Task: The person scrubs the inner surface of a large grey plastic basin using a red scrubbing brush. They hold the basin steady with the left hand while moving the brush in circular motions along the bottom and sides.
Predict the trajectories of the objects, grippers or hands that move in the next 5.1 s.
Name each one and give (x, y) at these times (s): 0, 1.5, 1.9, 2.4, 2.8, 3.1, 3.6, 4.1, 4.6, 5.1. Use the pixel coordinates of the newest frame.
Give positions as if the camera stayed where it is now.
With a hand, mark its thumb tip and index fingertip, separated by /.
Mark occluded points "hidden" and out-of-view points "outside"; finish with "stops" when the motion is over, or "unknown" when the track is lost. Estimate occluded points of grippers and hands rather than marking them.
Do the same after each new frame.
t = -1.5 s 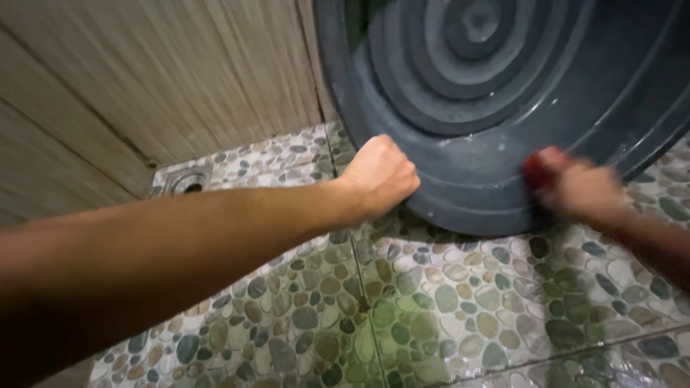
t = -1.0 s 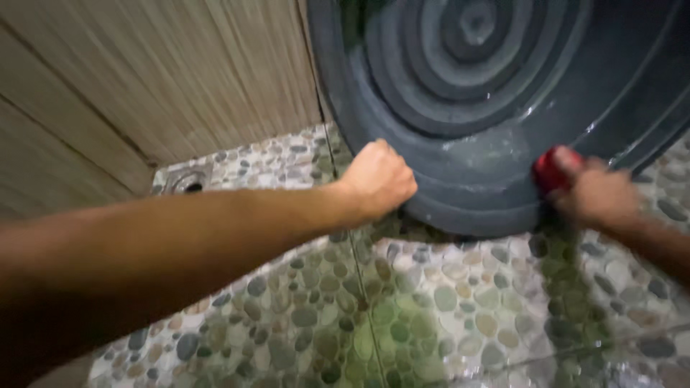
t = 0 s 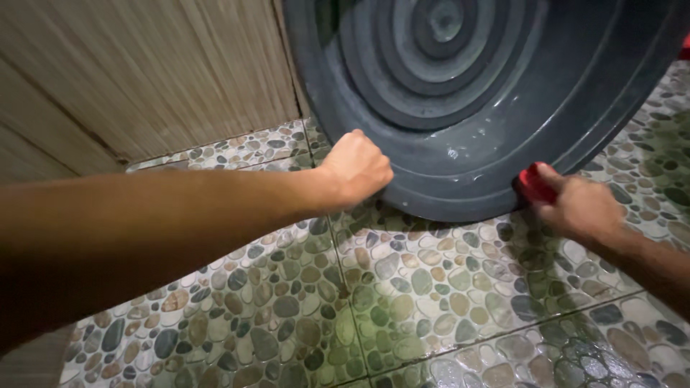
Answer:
large grey plastic basin: (464, 78) (462, 82) (459, 71) (450, 79) (454, 85) (448, 85) (439, 78) (435, 76) (444, 88) (440, 87)
red scrubbing brush: (535, 185) (435, 201) (414, 176) (406, 173) (499, 166) (436, 171) (388, 142) (359, 126) (439, 149) (460, 145)
right hand: (534, 206)/(537, 161) (446, 222)/(453, 178) (423, 198)/(432, 157) (415, 193)/(420, 157) (488, 175)/(504, 158) (444, 187)/(444, 151) (394, 152)/(399, 118) (371, 141)/(376, 109) (438, 165)/(442, 129) (457, 165)/(462, 133)

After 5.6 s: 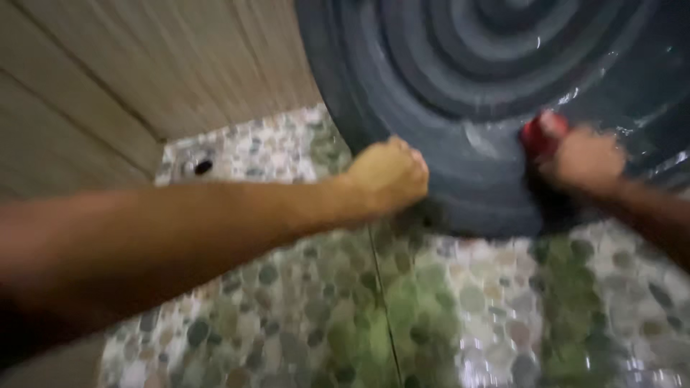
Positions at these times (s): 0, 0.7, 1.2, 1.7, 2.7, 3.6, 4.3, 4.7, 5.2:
large grey plastic basin: (517, 67) (533, 60) (539, 68) (560, 62) (552, 71) (537, 73) (532, 68) (539, 74) (537, 70)
red scrubbing brush: (541, 136) (454, 139) (495, 169) (563, 182) (590, 173) (485, 190) (567, 169) (485, 190) (496, 182)
left hand: (406, 182)/(402, 172) (387, 199)/(406, 182) (406, 192)/(402, 190) (413, 178)/(407, 183) (420, 192)/(424, 180) (383, 194)/(386, 197) (377, 191)/(378, 195) (404, 212)/(400, 215) (412, 209)/(411, 203)
right hand: (530, 165)/(535, 122) (453, 158)/(466, 115) (495, 187)/(509, 144) (563, 210)/(567, 166) (591, 197)/(598, 143) (492, 216)/(497, 166) (571, 195)/(570, 142) (483, 203)/(496, 152) (495, 202)/(502, 158)

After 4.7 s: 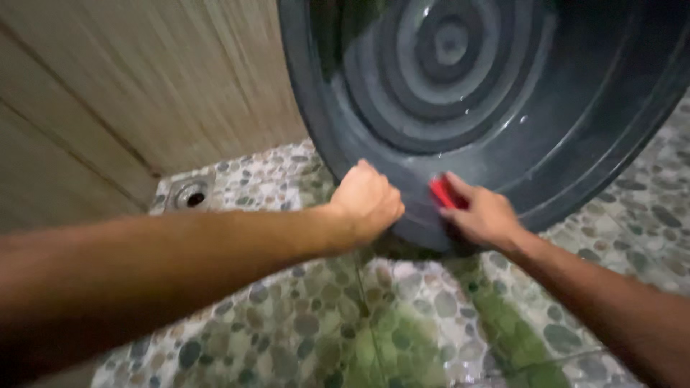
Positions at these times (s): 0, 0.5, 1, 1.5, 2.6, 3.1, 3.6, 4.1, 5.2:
large grey plastic basin: (469, 99) (468, 96) (465, 99) (465, 94) (456, 96) (454, 101) (451, 101) stops
red scrubbing brush: (445, 195) (456, 189) (467, 191) (489, 189) (423, 163) (413, 167) (421, 169) (421, 173) (433, 153)
left hand: (375, 214)/(372, 217) (382, 211)/(381, 208) (381, 209)/(376, 210) (374, 202)/(372, 206) (380, 196)/(377, 195) (383, 207)/(381, 203) (388, 205)/(383, 207) (382, 203)/(378, 206) (381, 200)/(378, 202)
right hand: (444, 206)/(452, 163) (456, 206)/(460, 169) (469, 210)/(473, 174) (494, 207)/(490, 170) (424, 171)/(425, 136) (417, 177)/(416, 143) (425, 179)/(424, 146) (428, 187)/(429, 150) (441, 173)/(431, 137)

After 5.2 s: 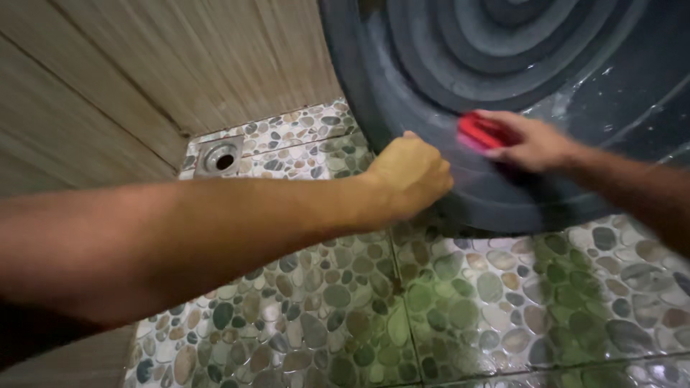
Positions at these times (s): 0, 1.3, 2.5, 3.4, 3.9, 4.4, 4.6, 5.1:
large grey plastic basin: (523, 65) (543, 64) (564, 61) (561, 71) (569, 62) (569, 54) (566, 52) (563, 68)
red scrubbing brush: (483, 134) (577, 157) (510, 207) (617, 214) (657, 195) (650, 193) (503, 198) (551, 216)
left hand: (423, 187)/(419, 189) (416, 189)/(414, 190) (417, 180)/(410, 186) (414, 175)/(410, 183) (429, 174)/(420, 181) (424, 180)/(414, 185) (426, 179)/(415, 186) (417, 174)/(413, 184)
right hand: (490, 157)/(482, 115) (571, 178)/(576, 129) (517, 238)/(534, 185) (619, 244)/(622, 186) (656, 232)/(660, 176) (635, 222)/(638, 166) (510, 229)/(528, 179) (556, 240)/(562, 180)

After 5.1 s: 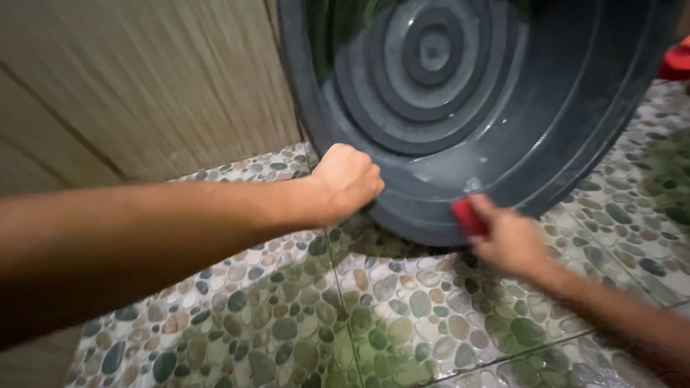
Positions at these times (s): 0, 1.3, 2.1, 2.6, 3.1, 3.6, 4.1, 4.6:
large grey plastic basin: (455, 101) (455, 94) (452, 89) (463, 92) (443, 95) (439, 91) (444, 102) (444, 103)
red scrubbing brush: (470, 217) (469, 187) (526, 182) (505, 196) (440, 191) (476, 181) (488, 188) (453, 198)
left hand: (359, 187)/(356, 195) (357, 181)/(356, 188) (362, 190)/(365, 175) (371, 214)/(382, 203) (348, 199)/(351, 199) (361, 204)/(364, 199) (362, 210)/(364, 203) (360, 211)/(364, 203)
right hand: (476, 235)/(475, 187) (473, 207)/(469, 164) (530, 205)/(528, 160) (504, 217)/(511, 172) (443, 207)/(440, 168) (487, 204)/(479, 168) (490, 206)/(476, 161) (458, 211)/(455, 172)

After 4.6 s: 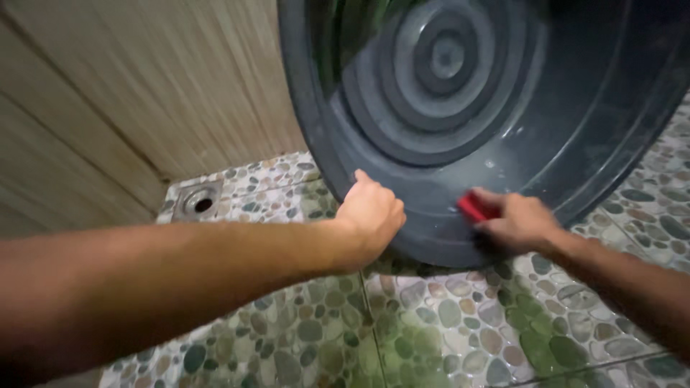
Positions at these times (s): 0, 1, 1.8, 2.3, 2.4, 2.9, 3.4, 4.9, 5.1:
large grey plastic basin: (468, 112) (453, 117) (450, 114) (451, 110) (450, 110) (459, 109) (465, 114) (479, 107) (483, 111)
red scrubbing brush: (477, 209) (478, 180) (423, 173) (408, 175) (430, 176) (418, 190) (456, 211) (508, 234) (559, 226)
left hand: (379, 223)/(382, 215) (386, 227)/(382, 218) (383, 225)/(382, 216) (379, 215)/(378, 208) (378, 214)/(378, 205) (371, 219)/(371, 210) (360, 221)/(366, 213) (370, 208)/(371, 210) (371, 207)/(372, 209)
right hand: (482, 223)/(479, 181) (480, 198)/(476, 159) (430, 190)/(424, 154) (414, 190)/(418, 154) (436, 192)/(434, 153) (431, 210)/(431, 167) (461, 231)/(458, 187) (522, 256)/(516, 209) (558, 248)/(556, 197)

